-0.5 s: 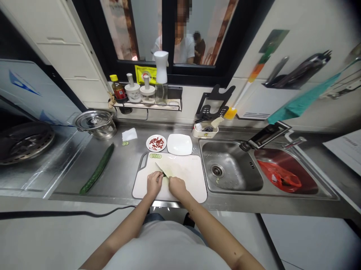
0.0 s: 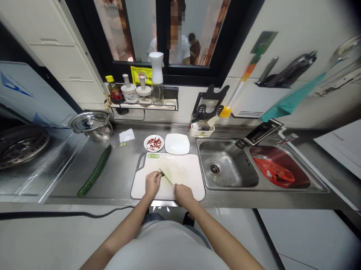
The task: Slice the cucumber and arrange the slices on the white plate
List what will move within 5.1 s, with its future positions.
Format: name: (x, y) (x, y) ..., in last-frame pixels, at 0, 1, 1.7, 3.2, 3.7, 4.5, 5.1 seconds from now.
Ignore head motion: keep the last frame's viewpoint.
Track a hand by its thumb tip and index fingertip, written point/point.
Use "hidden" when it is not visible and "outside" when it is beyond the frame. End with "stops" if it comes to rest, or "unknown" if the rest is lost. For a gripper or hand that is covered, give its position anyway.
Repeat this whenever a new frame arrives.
kitchen cleaver with black handle: (170, 180) (178, 180) (180, 179) (185, 181) (185, 179) (183, 178) (177, 179)
thin cucumber slice: hidden (173, 173) (171, 170) (160, 157) stops
left hand: (160, 174)/(161, 176) (156, 172)/(156, 172) (165, 171)/(158, 162) (159, 157)/(158, 155) (156, 156)/(157, 154) (155, 166)/(156, 165) (162, 174)/(162, 173)
right hand: (178, 189)/(176, 189) (184, 187)/(184, 182) (187, 189)/(185, 177) (191, 190)/(191, 181) (191, 188)/(191, 180) (189, 184)/(189, 181) (184, 185)/(183, 187)

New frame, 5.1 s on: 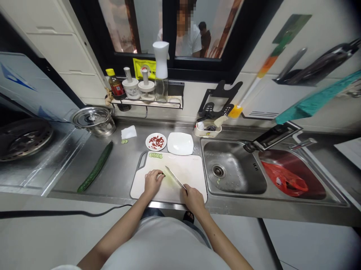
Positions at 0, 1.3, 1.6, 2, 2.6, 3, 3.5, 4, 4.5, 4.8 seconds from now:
long dark green cucumber: (98, 167) (98, 167) (98, 167) (98, 167) (98, 167) (98, 167) (98, 167) (98, 167) (102, 163) (108, 166)
short cucumber stub: (163, 175) (164, 176) (164, 176) (165, 176) (162, 172) (133, 148) (126, 141) stops
left hand: (163, 175)/(163, 174) (164, 176)/(164, 175) (164, 176)/(164, 175) (164, 176)/(164, 176) (161, 172)/(161, 174) (134, 146)/(133, 146) (125, 144)/(126, 141) (117, 152)/(116, 149) (105, 169)/(101, 165) (113, 165)/(102, 156)
right hand: (185, 188)/(183, 190) (183, 190)/(183, 192) (181, 191)/(181, 193) (177, 190)/(177, 192) (180, 189)/(180, 190) (181, 186)/(180, 189) (183, 186)/(182, 190) stops

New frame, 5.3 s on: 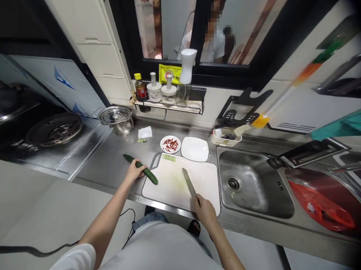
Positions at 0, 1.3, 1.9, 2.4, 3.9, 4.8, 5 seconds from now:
kitchen cleaver with black handle: (191, 187) (188, 187) (182, 184) (182, 185) (182, 186) (199, 191) (200, 193)
long dark green cucumber: (141, 168) (151, 177) stops
left hand: (146, 165)/(141, 161) (165, 177)/(166, 172) (176, 177)/(178, 174) (176, 176)/(178, 174) (176, 176)/(178, 174) (183, 177)/(185, 174) (185, 175)/(185, 177)
right hand: (196, 197)/(194, 200) (191, 197)/(190, 199) (186, 196)/(184, 198) (186, 199)/(184, 199) (186, 198)/(183, 198) (203, 204)/(200, 204) (203, 205)/(200, 206)

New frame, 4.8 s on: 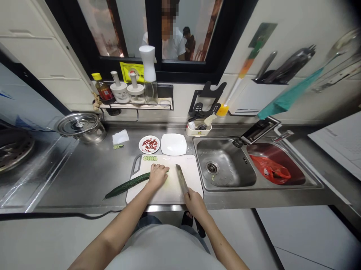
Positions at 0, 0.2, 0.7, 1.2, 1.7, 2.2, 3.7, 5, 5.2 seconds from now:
kitchen cleaver with black handle: (183, 182) (184, 184) (181, 184) (181, 186) (173, 181) (167, 180) (166, 181) (164, 180) (164, 179)
small cucumber tip: (168, 170) (168, 171) (128, 156) (115, 147) stops
left hand: (167, 173)/(168, 170) (167, 171)/(168, 172) (132, 156)/(130, 154) (120, 148)/(117, 146) (153, 166)/(154, 165) (159, 174)/(162, 172) stops
right hand: (187, 193)/(185, 194) (188, 194)/(185, 196) (186, 194)/(183, 197) (186, 194)/(183, 197) (178, 191)/(176, 193) (173, 189)/(171, 190) (171, 192)/(169, 192) (169, 189)/(168, 189) (169, 189)/(167, 188)

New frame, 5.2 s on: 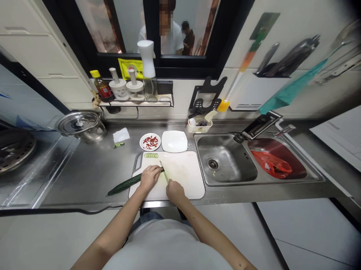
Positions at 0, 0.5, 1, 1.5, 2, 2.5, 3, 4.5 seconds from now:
kitchen cleaver with black handle: (165, 175) (167, 181) (167, 177) (176, 178) (180, 181) (180, 182) (183, 181) (180, 173)
thin cucumber slice: hidden hidden hidden (170, 171) (169, 170) (168, 168) (158, 156) (159, 155)
left hand: (160, 171)/(163, 169) (160, 171)/(163, 169) (160, 171)/(163, 169) (158, 168)/(159, 164) (166, 170)/(167, 164) (166, 167)/(166, 167) (157, 156)/(157, 155) (152, 166)/(153, 165)
right hand: (171, 185)/(169, 184) (173, 190)/(171, 190) (172, 187)/(170, 187) (185, 188)/(182, 186) (188, 189)/(185, 178) (189, 191)/(186, 180) (191, 190)/(189, 181) (185, 182)/(183, 185)

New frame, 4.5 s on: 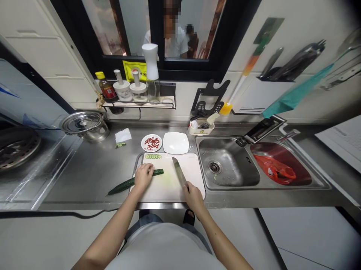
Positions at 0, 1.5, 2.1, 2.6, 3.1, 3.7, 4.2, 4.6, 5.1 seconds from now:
kitchen cleaver with black handle: (180, 175) (167, 177) (168, 181) (166, 177) (165, 176) (166, 178) (165, 179) (166, 180) (164, 174)
left hand: (153, 167)/(153, 166) (160, 172)/(162, 171) stops
right hand: (185, 185)/(183, 187) (171, 186)/(171, 187) (174, 191)/(172, 192) (171, 187)/(170, 188) (169, 185)/(168, 185) (171, 188)/(170, 188) (170, 190)/(168, 190) (172, 192)/(170, 192) (169, 186)/(167, 185)

